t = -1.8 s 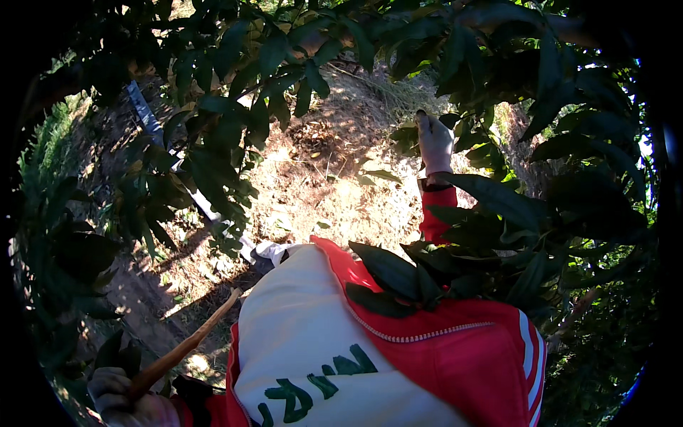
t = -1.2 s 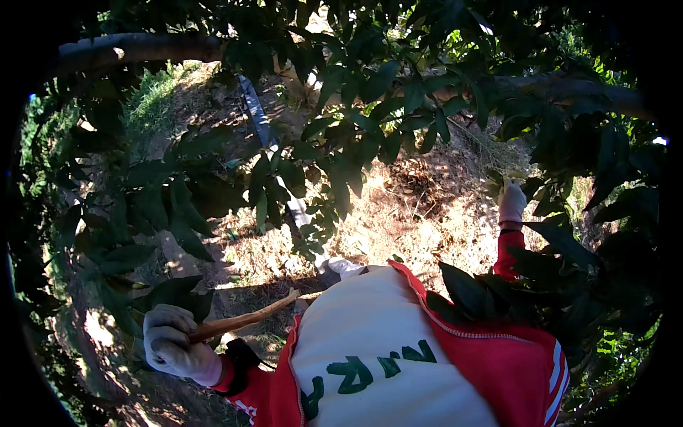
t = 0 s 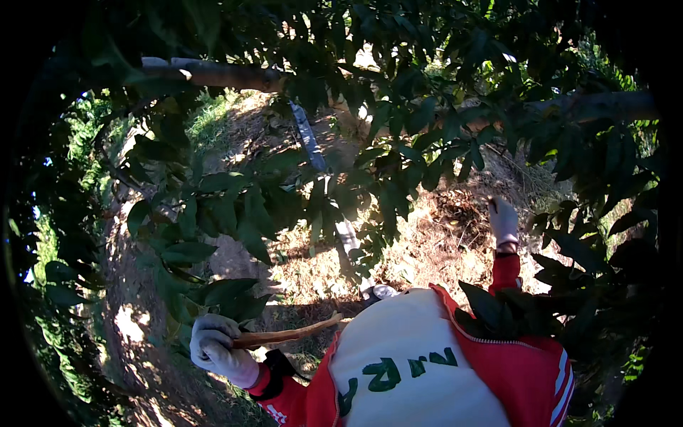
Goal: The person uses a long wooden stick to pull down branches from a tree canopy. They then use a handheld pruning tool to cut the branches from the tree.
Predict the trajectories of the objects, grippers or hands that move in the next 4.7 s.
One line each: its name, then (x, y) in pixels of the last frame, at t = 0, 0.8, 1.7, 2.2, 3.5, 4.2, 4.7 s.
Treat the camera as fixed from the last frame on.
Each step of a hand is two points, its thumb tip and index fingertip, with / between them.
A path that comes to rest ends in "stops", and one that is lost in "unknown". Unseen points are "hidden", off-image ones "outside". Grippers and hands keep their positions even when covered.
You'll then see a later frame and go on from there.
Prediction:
long wooden stick: (293, 333) hidden hidden (264, 340) outside outside outside
right hand: (488, 202)/(490, 202) (504, 149)/(509, 144) (488, 142)/(491, 135) (485, 144)/(487, 141) (345, 244)/(353, 245) (232, 422)/(250, 423) outside

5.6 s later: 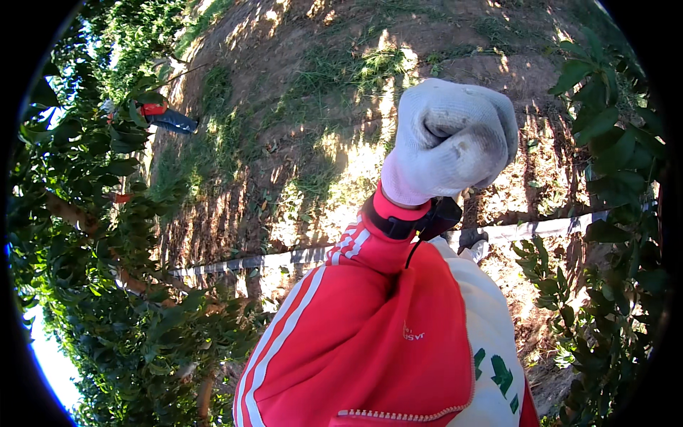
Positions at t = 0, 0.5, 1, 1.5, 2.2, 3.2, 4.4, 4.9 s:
long wooden stick: (470, 213) hidden hidden hidden (440, 145) (478, 35) (510, 8) (531, 5)
left hand: (488, 141)/(484, 175) (413, 180)/(445, 182) (409, 250)/(408, 249) (273, 251)/(309, 246) (422, 124)/(414, 145) outside outside unknown
right hand: (506, 150)/(454, 139) (562, 280)/(556, 266) (511, 221)/(508, 220) (397, 224)/(394, 218) (457, 171)/(445, 166) (481, 81)/(479, 74) (522, 48)/(519, 48) (535, 41)/(534, 42)

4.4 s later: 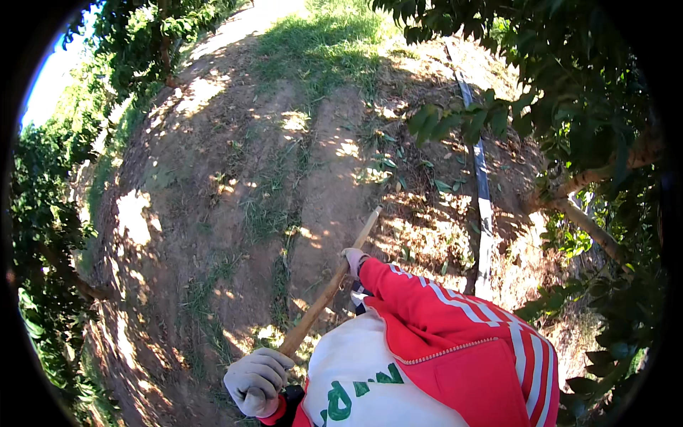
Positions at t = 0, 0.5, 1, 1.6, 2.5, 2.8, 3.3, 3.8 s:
long wooden stick: (329, 292) (313, 226) (288, 163) (287, 113) (291, 73) (294, 62) (297, 66) (304, 40)
left hand: (257, 389)/(274, 393) (241, 227)/(250, 245) (214, 107)/(218, 127) (227, 67)/(228, 75) (262, 59)/(263, 57) (264, 40)/(262, 39) (261, 55)/(255, 57) (290, 39)/(286, 45)
right hand: (341, 251)/(341, 256) (332, 219)/(334, 222) (321, 189)/(320, 197) (324, 143)/(324, 145) (295, 89)/(296, 93) (303, 84)/(304, 86) (304, 86)/(303, 88) (306, 48)/(308, 52)

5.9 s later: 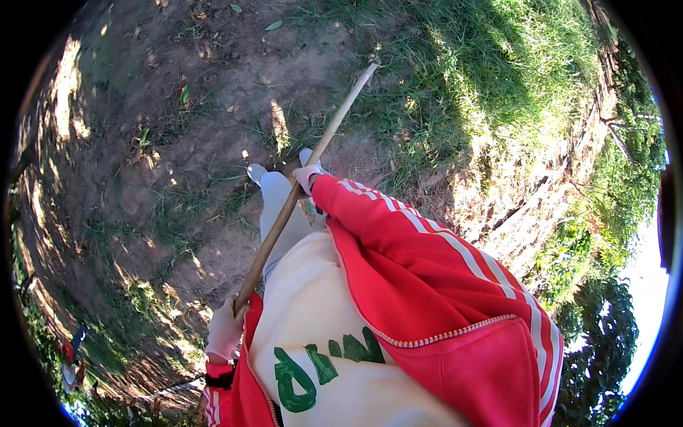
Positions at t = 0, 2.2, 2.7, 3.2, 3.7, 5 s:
long wooden stick: (302, 181) (302, 175) (309, 188) (330, 169) (302, 174) (339, 167)
left hand: (246, 306)/(239, 307) (266, 300)/(257, 299) (273, 304)/(262, 302) (273, 274)/(261, 272) (255, 296)/(248, 291) (279, 265)/(271, 263)
right hand: (294, 177)/(299, 179) (303, 146)/(304, 150) (311, 163)/(312, 167) (343, 132)/(343, 135) (299, 158)/(300, 163) (345, 144)/(342, 151)

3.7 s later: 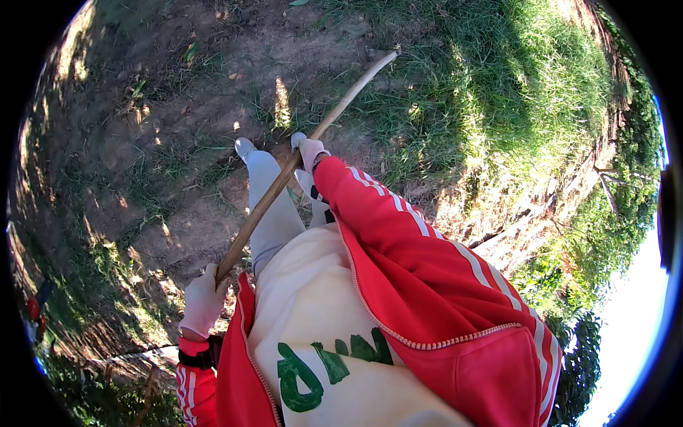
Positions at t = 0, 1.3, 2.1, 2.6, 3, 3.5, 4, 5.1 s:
long wooden stick: (298, 157) (338, 158) (335, 155) (333, 134) (297, 152) (346, 123) (317, 145) (344, 120)
left hand: (225, 280)/(218, 274) (256, 251)/(247, 246) (255, 255)/(247, 256) (267, 225)/(261, 227) (220, 298)/(217, 297) (277, 213)/(264, 210) (258, 266)/(246, 265) (267, 218)/(256, 215)
right hand: (295, 140)/(296, 146) (346, 135)/(342, 143) (335, 138)/(335, 145) (334, 115)/(334, 123) (288, 139)/(291, 144) (352, 101)/(352, 112) (312, 129)/(312, 135) (352, 96)/(349, 104)

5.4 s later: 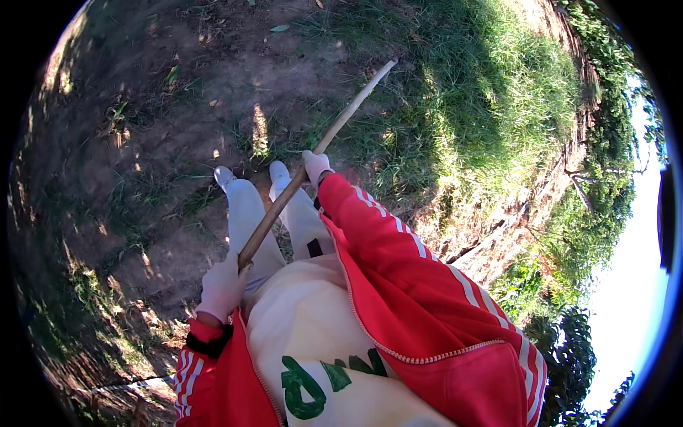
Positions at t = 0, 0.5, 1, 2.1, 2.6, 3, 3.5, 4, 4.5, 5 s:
long wooden stick: (305, 170) (325, 175) (297, 185) (290, 189) (221, 199) (201, 244) (253, 231) (236, 256) (208, 274) (276, 219)
left hand: (248, 267)/(237, 262) (253, 271)/(241, 267) (237, 288)/(224, 286) (212, 278)/(191, 284) (125, 377)/(110, 376) outside (222, 396)/(208, 394) (209, 383)/(199, 383) (171, 407)/(163, 406) (212, 318)/(199, 309)
right hand: (304, 152)/(305, 160) (328, 154)/(326, 160) (294, 164)/(294, 170) (271, 166)/(267, 174) (216, 171)/(218, 177) (185, 213)/(185, 216) (244, 185)/(242, 187) (226, 227)/(234, 230) (204, 241)/(204, 243) (280, 181)/(278, 186)

